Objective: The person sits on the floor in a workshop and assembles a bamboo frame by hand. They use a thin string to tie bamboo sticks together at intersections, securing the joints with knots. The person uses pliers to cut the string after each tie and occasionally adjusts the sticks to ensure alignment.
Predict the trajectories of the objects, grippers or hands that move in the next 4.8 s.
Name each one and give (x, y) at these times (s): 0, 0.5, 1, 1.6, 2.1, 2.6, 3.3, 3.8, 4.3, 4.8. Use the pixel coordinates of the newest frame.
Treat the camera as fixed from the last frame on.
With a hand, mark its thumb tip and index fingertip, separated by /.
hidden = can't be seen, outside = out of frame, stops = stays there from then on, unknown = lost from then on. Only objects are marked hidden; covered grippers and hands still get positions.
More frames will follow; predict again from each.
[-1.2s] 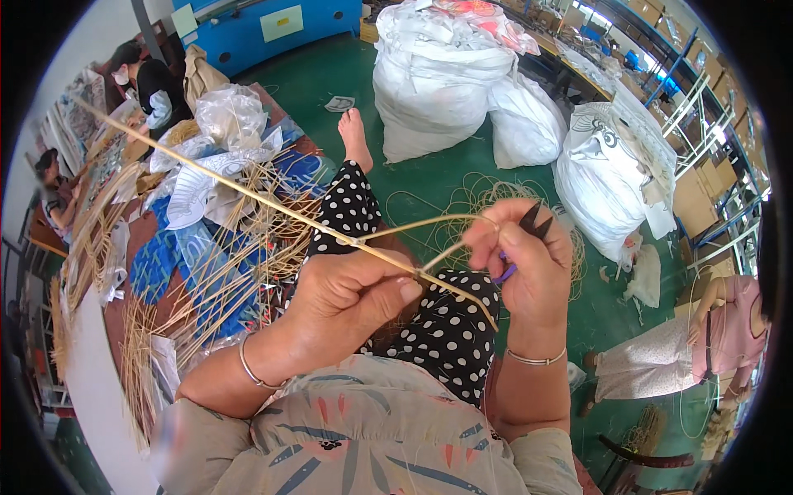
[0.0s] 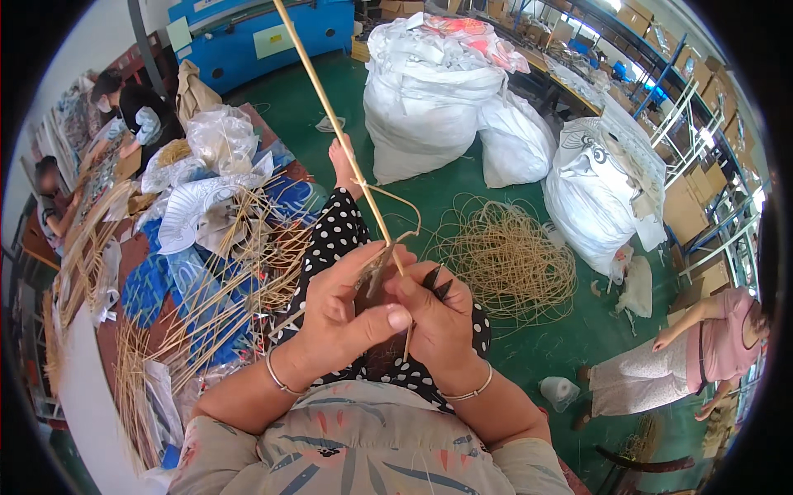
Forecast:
bamboo stick frame: (375, 213) (406, 246) (378, 286) (357, 328) (371, 304) (385, 314) (409, 333) (410, 337) stops
purple-handled black snips: (435, 286) hidden hidden (435, 327) (444, 326) (466, 312) (470, 320) (468, 322) (468, 325) (477, 321)
small metal clip: (375, 272) (432, 282) (419, 317) (407, 340) (404, 286) (405, 289) (396, 313) (396, 320) stops
left hand: (398, 308)/(397, 249) (347, 302)/(340, 283) (385, 332)/(388, 296) (378, 349)/(383, 332) (378, 320)/(382, 294) (382, 369)/(383, 346) (392, 350)/(399, 339) (399, 353)/(393, 351) (396, 359)/(395, 358) (396, 357)/(396, 357)
right hand: (402, 282)/(396, 289) (420, 306)/(406, 316) (410, 337)/(397, 350) (413, 346)/(411, 362) (418, 336)/(409, 309) (421, 334)/(418, 300) (427, 346)/(420, 322) (429, 351)/(421, 330) (429, 357)/(422, 335) (442, 345)/(437, 326)

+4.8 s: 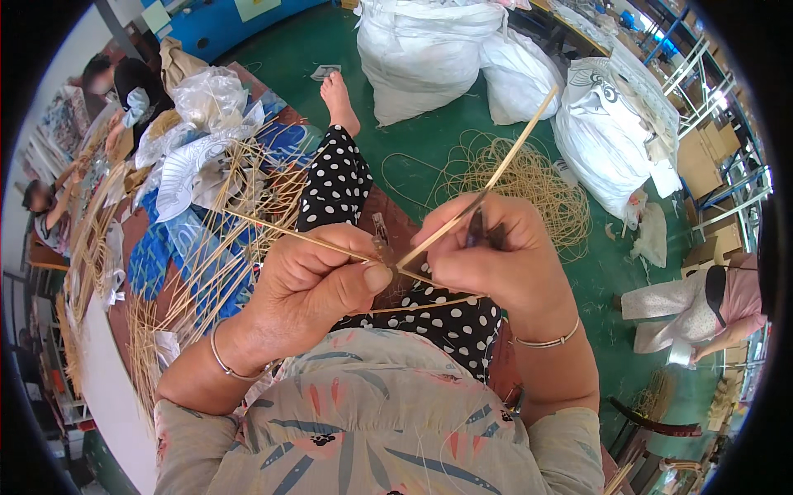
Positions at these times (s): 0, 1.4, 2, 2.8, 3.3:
bamboo stick frame: (403, 262) (463, 353) (471, 378) (443, 318) (415, 299)
purple-handled black snips: (483, 234) (542, 246) (527, 318) (468, 281) (478, 348)
small metal clip: (382, 240) (417, 350) (414, 380) (423, 302) (396, 339)
thin white string: (414, 460) (414, 460) (451, 416) (432, 412) (419, 402)
left hand: (384, 282)/(386, 283) (394, 374)/(407, 357) (397, 390)/(417, 369) (416, 339)/(426, 309) (384, 327)/(400, 281)
right hand: (441, 267)/(433, 242) (494, 283)/(483, 276) (460, 366)/(459, 344) (439, 301)/(437, 295) (413, 346)/(409, 288)

